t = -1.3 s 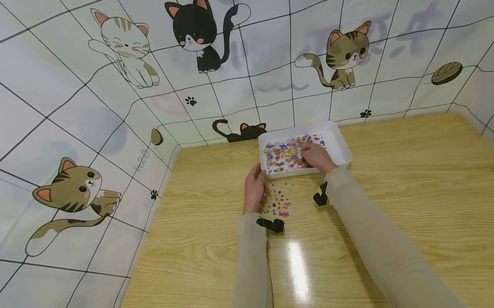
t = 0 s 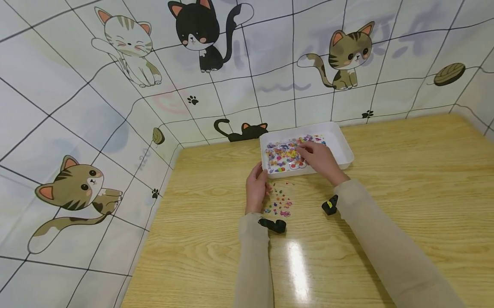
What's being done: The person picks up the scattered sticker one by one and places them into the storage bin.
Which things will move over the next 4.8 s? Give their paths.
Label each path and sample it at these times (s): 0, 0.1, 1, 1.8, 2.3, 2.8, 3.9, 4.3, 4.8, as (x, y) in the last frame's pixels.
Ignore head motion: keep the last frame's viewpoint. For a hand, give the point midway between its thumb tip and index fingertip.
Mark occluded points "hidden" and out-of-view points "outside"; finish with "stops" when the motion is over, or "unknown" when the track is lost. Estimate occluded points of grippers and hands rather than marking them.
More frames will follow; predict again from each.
right hand: (300, 149) (300, 149) (299, 168) (298, 177) (295, 180) (294, 181) (293, 183) (295, 188) (291, 191)

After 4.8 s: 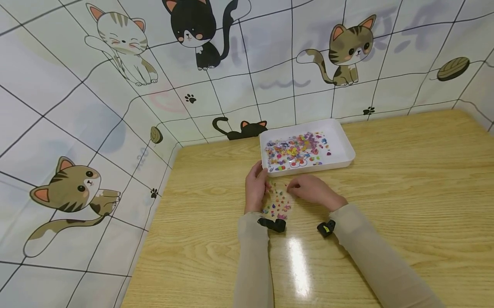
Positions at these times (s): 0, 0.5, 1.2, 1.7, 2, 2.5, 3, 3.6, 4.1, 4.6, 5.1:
clear sheet of colorful gem stickers: (276, 201) (276, 201) (280, 200) (288, 199) (290, 198) (293, 194) (291, 190) (290, 174) (292, 161) (291, 154) (290, 149)
right hand: (291, 190) (294, 188) (300, 187) (308, 183) (311, 181) (313, 177) (314, 172) (314, 163) (317, 155) stops

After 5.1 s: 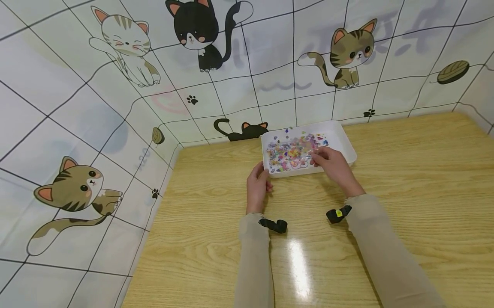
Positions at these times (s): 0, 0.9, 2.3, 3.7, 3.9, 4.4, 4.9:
right hand: (315, 154) (313, 156) (304, 160) (307, 168) stops

